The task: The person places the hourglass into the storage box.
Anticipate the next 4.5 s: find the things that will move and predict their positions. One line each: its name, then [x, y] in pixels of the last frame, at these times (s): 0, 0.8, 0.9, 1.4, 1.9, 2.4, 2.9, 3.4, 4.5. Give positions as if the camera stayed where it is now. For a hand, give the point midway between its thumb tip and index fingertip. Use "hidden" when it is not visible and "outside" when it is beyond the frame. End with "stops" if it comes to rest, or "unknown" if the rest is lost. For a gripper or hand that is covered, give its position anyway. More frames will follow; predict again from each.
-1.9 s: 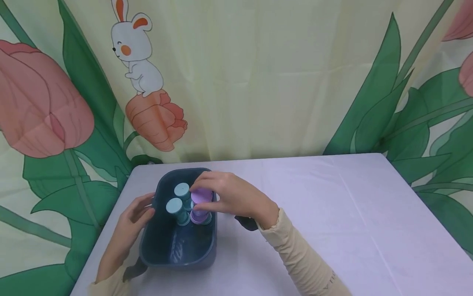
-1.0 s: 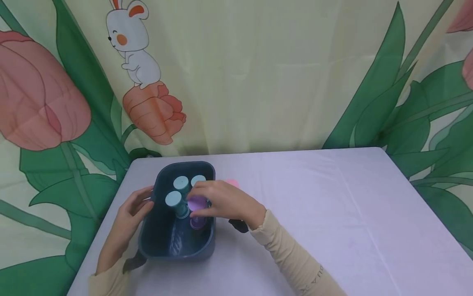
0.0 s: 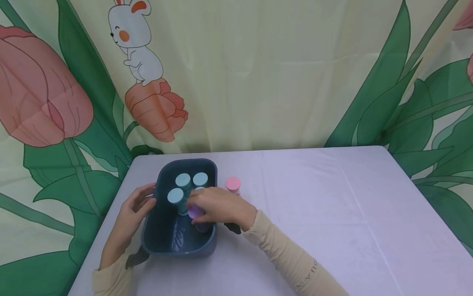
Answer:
right hand: [191, 219] [193, 221] [193, 221] [193, 220] [198, 212] [206, 202] [216, 195] [226, 191] [230, 190]

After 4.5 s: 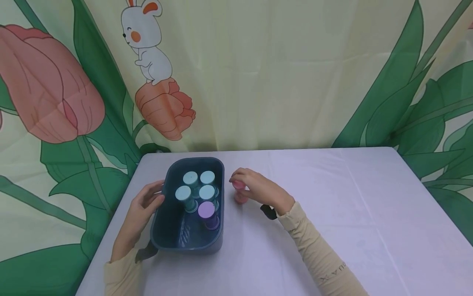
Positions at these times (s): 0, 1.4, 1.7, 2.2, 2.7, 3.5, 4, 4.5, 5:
pink hourglass: [239, 191] [235, 184] [235, 182] [232, 181] [231, 179] [220, 180] [208, 183] [198, 189] [192, 195]
right hand: [237, 189] [232, 181] [232, 181] [228, 179] [226, 177] [215, 176] [202, 179] [191, 187] [183, 193]

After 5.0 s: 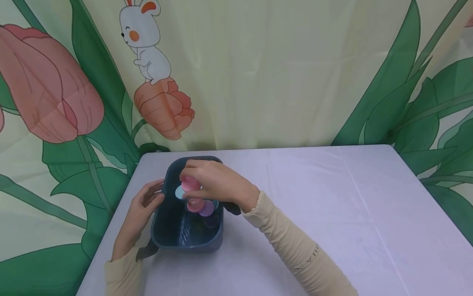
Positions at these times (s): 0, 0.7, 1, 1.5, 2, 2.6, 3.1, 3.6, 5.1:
pink hourglass: [193, 194] [184, 201] [184, 204] [187, 210] [188, 214] stops
left hand: [166, 187] [165, 187] [166, 187] [166, 187] [166, 187] [166, 187] [166, 187] [165, 188] [185, 169]
right hand: [184, 192] [174, 199] [174, 203] [177, 209] [177, 212] [177, 217] [177, 215] [178, 211] [235, 174]

